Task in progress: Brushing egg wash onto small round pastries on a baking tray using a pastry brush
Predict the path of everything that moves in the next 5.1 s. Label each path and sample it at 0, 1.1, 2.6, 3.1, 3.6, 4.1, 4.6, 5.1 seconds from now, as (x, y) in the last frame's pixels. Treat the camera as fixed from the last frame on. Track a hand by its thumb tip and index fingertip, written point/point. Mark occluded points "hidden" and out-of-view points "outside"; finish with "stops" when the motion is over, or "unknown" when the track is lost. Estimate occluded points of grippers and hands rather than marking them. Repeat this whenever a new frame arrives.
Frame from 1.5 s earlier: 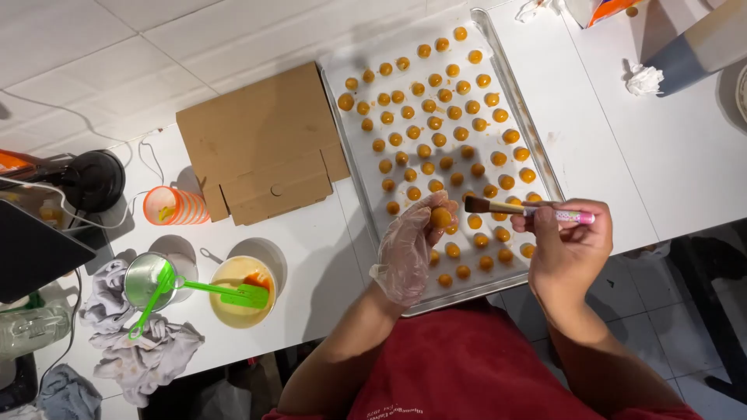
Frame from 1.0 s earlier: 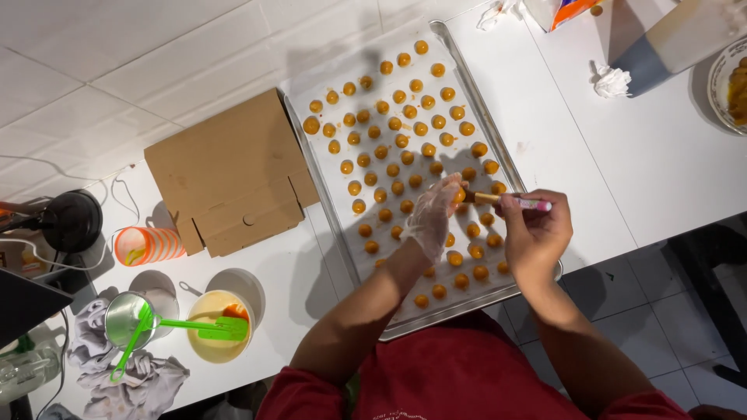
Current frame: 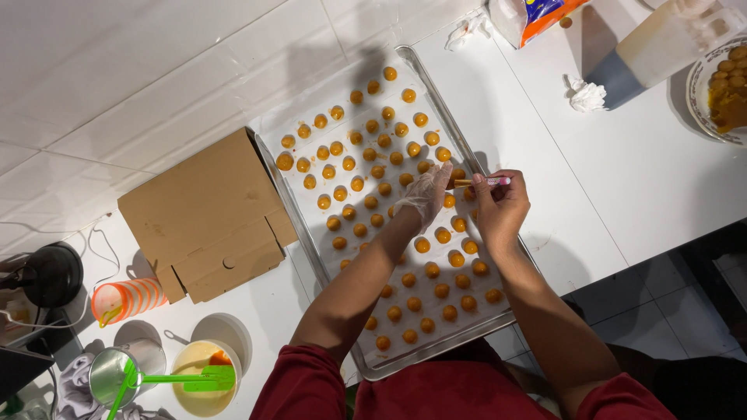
pastry brush with pink and white handle: (479, 182) (454, 181) (445, 192) (334, 329) (196, 375) (188, 385) outside outside
small round pastry: (411, 197) (411, 197) (416, 198) (311, 327) outside outside outside outside
left hand: (453, 161)/(438, 170) (373, 191)/(387, 189) (381, 177)/(397, 178) (258, 322)/(299, 311) outside outside outside outside
right hand: (480, 176)/(492, 180) (449, 176)/(464, 174) (443, 185)/(454, 185) (337, 315)/(348, 323) (195, 379)/(196, 371) (189, 383)/(187, 383) outside outside

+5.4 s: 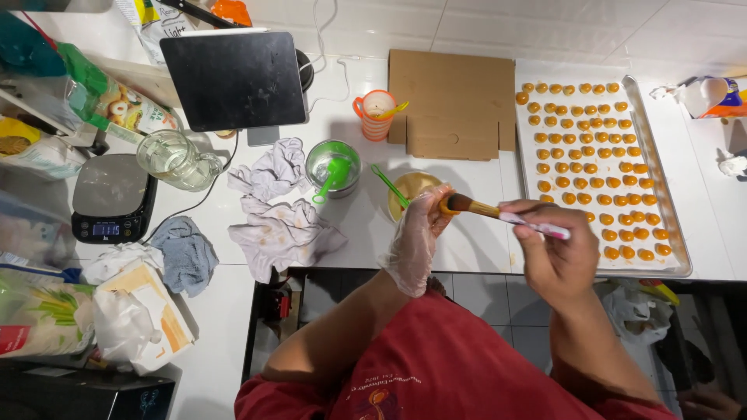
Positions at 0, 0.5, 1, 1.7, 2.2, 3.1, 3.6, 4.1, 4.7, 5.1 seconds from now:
pastry brush with pink and white handle: (508, 217) (524, 211) (570, 205) (638, 186) (648, 191) (628, 202) (586, 211) (598, 218) (629, 215) (713, 186)
small round pastry: (446, 205) (452, 199) (494, 193) (594, 144) (626, 136) (581, 153) (565, 151) (559, 159) (569, 159) (642, 152)
left hand: (436, 187)/(457, 191) (410, 179)/(451, 185) (453, 166)/(490, 184) (537, 132)/(571, 142) (573, 131)/(597, 137) (531, 149)/(551, 147) (515, 153)/(530, 146) (517, 158)/(536, 150) (531, 159)/(535, 151) (615, 146)/(610, 146)
right hand: (518, 223)/(527, 222) (540, 212)/(549, 211) (588, 212)/(603, 210) (651, 204)/(658, 203) (653, 212)/(672, 212) (633, 218)/(640, 221) (586, 229)/(598, 231) (613, 234)/(624, 233) (638, 226)/(646, 223) (720, 193)/(732, 190)

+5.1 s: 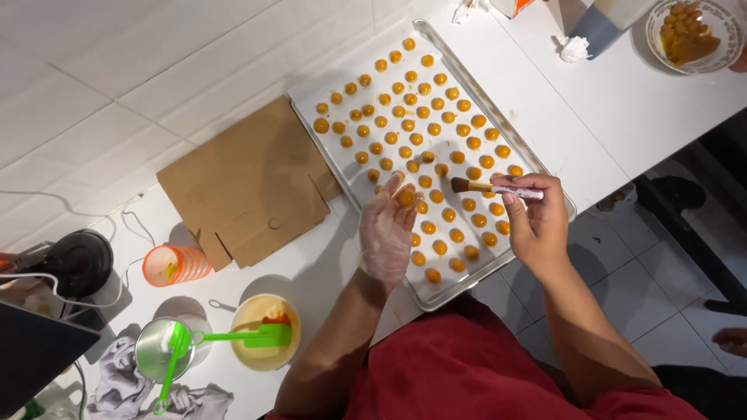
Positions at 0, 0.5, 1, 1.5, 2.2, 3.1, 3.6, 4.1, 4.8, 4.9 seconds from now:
pastry brush with pink and white handle: (497, 189) (489, 128) (480, 122) (475, 124) (500, 116) (271, 318) (272, 316) (282, 319) (519, 220) (548, 199)
small round pastry: (405, 197) (446, 153) (446, 148) (446, 143) (448, 137) stops
left hand: (382, 197)/(395, 175) (444, 142)/(439, 135) (456, 125)/(437, 123) (466, 133)/(440, 130) (376, 166)/(379, 156) outside outside outside (274, 321)/(281, 233) (329, 268)/(341, 205)
right hand: (507, 195)/(516, 186) (493, 130)/(496, 124) (482, 122)/(485, 117) (478, 125)/(480, 121) (504, 116)/(516, 110) (274, 319)/(276, 312) (280, 314)/(274, 312) (284, 312)/(290, 309) (546, 220)/(533, 230) (575, 201)/(561, 212)

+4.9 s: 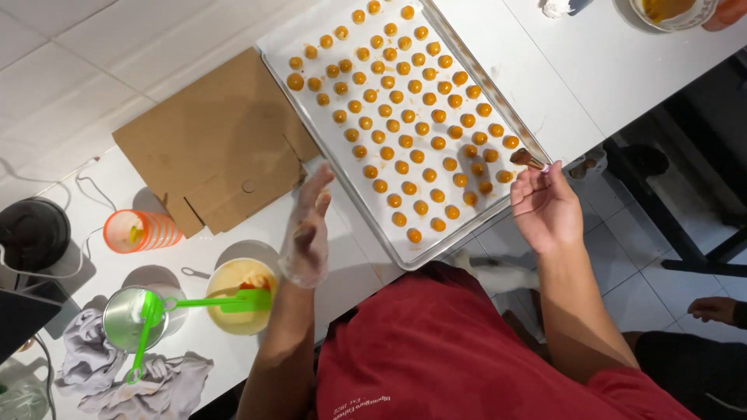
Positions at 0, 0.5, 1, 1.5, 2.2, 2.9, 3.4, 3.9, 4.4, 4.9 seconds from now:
pastry brush with pink and white handle: (530, 161) (530, 109) (443, 91) (442, 95) (465, 157) (368, 333) (376, 353) (383, 359) (363, 375) (309, 395)
small round pastry: (409, 115) (409, 115) hidden hidden (400, 173) (336, 303) (322, 310) (319, 316) (311, 333) (288, 348)
left hand: (306, 230)/(318, 166) (401, 129)/(397, 109) (400, 133)/(396, 125) (401, 121)/(403, 117) (415, 180)/(407, 156) (321, 291)/(339, 285) (293, 305)/(325, 284) (280, 308)/(322, 287) (273, 333)/(314, 301) (255, 355)/(294, 323)
right hand: (556, 163)/(542, 174) (553, 102)/(552, 104) (445, 80)/(454, 83) (443, 85)/(451, 89) (483, 143)/(489, 147) (370, 340)/(387, 336) (389, 363)/(399, 365) (398, 367)/(406, 373) (375, 381)/(383, 388) (335, 414)/outside

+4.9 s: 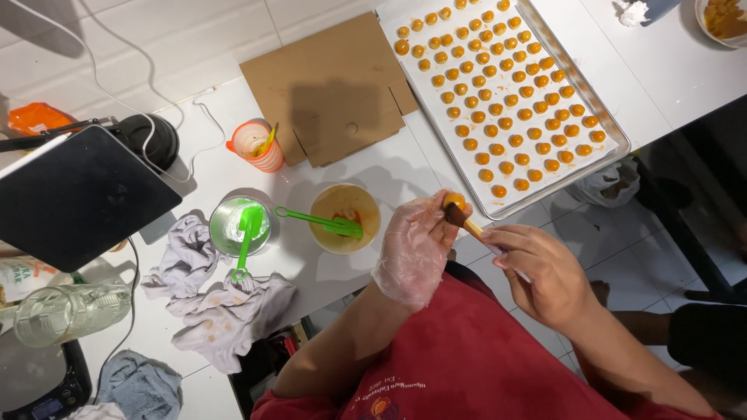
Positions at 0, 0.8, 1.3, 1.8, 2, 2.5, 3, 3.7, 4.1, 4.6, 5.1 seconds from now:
pastry brush with pink and white handle: (481, 236) (455, 166) (505, 125) (658, 124) (671, 117) (680, 111) (686, 114) (699, 117) (698, 123) (703, 131) (725, 99)
small round pastry: (454, 203) (434, 210) hidden hidden hidden hidden hidden hidden hidden hidden (504, 82)
left hand: (427, 202)/(449, 192) (445, 222)/(434, 195) (458, 191)/(443, 176) (493, 125)/(490, 134) (497, 96)/(489, 105) (510, 77)/(500, 85) (485, 108)/(488, 112) (495, 93)/(504, 89) (488, 101)/(501, 95) (492, 91)/(507, 78) (487, 98)/(470, 86)
right hand: (499, 259)/(502, 260) (462, 154)/(453, 131) (515, 111)/(508, 95) (673, 120)/(679, 109) (684, 113)/(690, 106) (692, 110)/(695, 101) (698, 113)/(702, 104) (713, 115)/(716, 106) (713, 121)/(717, 111) (718, 128)/(723, 120) outside

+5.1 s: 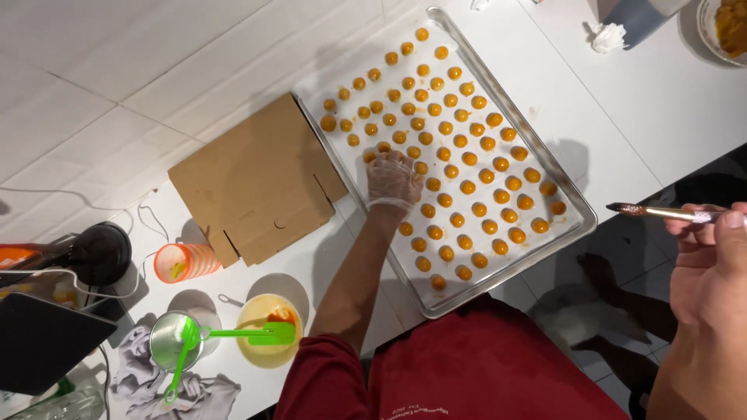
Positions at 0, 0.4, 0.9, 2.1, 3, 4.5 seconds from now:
pastry brush with pink and white handle: (675, 213) (705, 223) (697, 216) (267, 327) outside outside
small round pastry: hidden hidden hidden outside (244, 415) (256, 402)
left hand: (422, 176)/(406, 161) (428, 173)/(409, 158) (425, 177)/(408, 160) outside (230, 408)/(248, 397) (229, 404)/(259, 390)
right hand: (730, 213)/(725, 207) outside/(729, 233) (738, 213)/(743, 206) (270, 325)/(267, 322) outside outside

